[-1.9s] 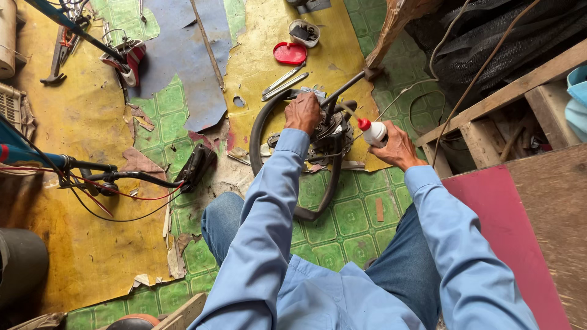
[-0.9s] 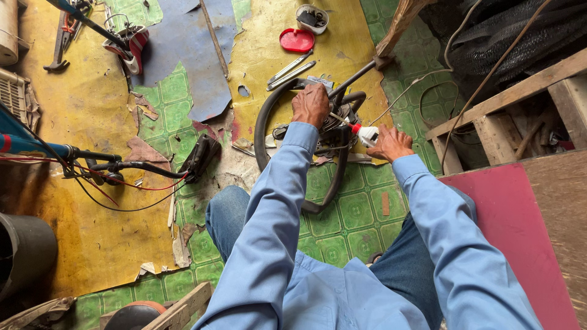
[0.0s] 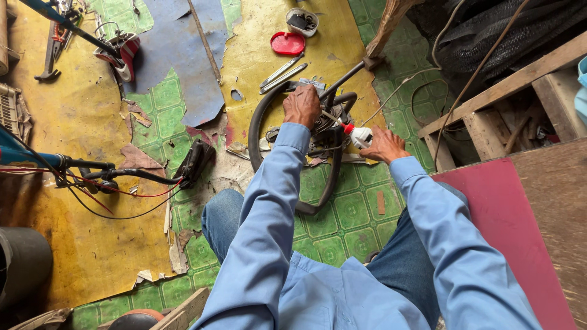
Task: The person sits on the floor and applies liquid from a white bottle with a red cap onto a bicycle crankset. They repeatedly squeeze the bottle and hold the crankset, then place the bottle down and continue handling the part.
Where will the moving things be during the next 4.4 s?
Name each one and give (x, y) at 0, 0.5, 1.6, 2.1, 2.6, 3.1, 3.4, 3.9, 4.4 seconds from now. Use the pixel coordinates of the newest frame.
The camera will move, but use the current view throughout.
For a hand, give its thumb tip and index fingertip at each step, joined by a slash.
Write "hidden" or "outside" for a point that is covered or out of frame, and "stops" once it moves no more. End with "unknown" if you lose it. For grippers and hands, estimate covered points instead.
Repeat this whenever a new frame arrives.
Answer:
white squeeze bottle with red cap: (361, 138) (385, 92) (344, 32) (339, 34) (342, 32) (341, 30) (340, 33) (340, 31) (338, 28)
left hand: (311, 102)/(312, 98) (313, 100)/(313, 96) (326, 71)/(323, 77) (318, 63)/(318, 74) (313, 74)/(314, 87) (310, 74)/(310, 84) (310, 73)/(310, 86) (310, 74)/(308, 84) (309, 72)/(307, 83)
right hand: (365, 153)/(374, 137) (374, 107)/(389, 89) (329, 46)/(352, 32) (328, 48)/(349, 31) (330, 47)/(351, 32) (328, 47)/(350, 33) (327, 48)/(349, 35) (327, 47)/(348, 32) (325, 44)/(347, 29)

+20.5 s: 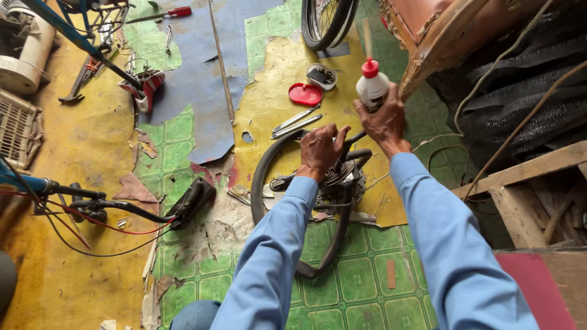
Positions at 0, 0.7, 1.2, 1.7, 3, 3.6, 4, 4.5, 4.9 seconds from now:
white squeeze bottle with red cap: (372, 91) (402, 181) (381, 184) (395, 186) (351, 92) stops
left hand: (348, 128)/(334, 138) (349, 147)/(337, 149) (349, 146)/(337, 151) (350, 143)/(337, 151) (345, 136)/(341, 141) (340, 131)/(334, 146) stops
right hand: (356, 102)/(383, 83) (413, 196)/(410, 173) (393, 197)/(396, 178) (398, 206)/(397, 181) (338, 109)/(358, 87) (339, 112)/(362, 92) stops

